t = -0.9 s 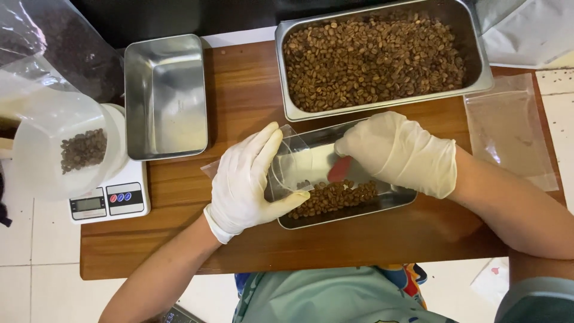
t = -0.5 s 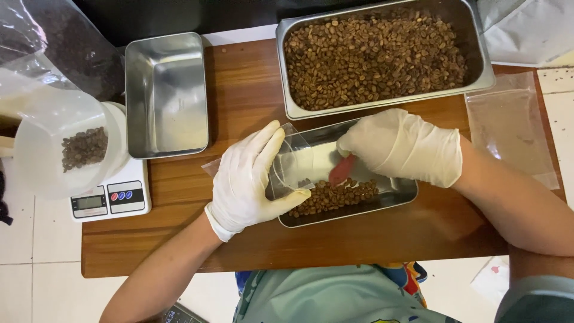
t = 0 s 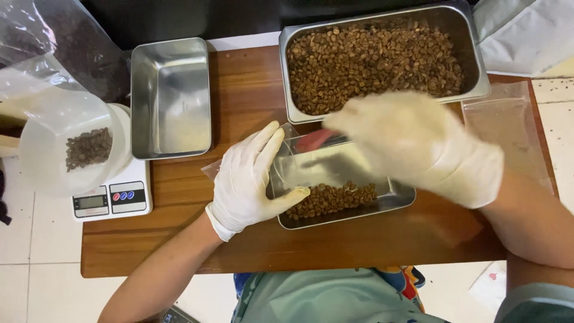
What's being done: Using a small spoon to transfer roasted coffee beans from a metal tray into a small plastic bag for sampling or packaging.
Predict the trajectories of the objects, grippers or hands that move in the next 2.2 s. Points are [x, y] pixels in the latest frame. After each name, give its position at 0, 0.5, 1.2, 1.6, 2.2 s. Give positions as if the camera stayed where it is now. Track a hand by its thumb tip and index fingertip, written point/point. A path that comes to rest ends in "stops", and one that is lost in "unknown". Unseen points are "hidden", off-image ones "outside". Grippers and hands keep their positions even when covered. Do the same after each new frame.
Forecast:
small red spoon: [316, 139] [337, 155] [326, 173] [332, 175] [309, 144]
right hand: [330, 156]/[332, 124] [342, 162]/[373, 157] [348, 168]/[346, 169] [334, 183]/[346, 172] [348, 144]/[338, 134]

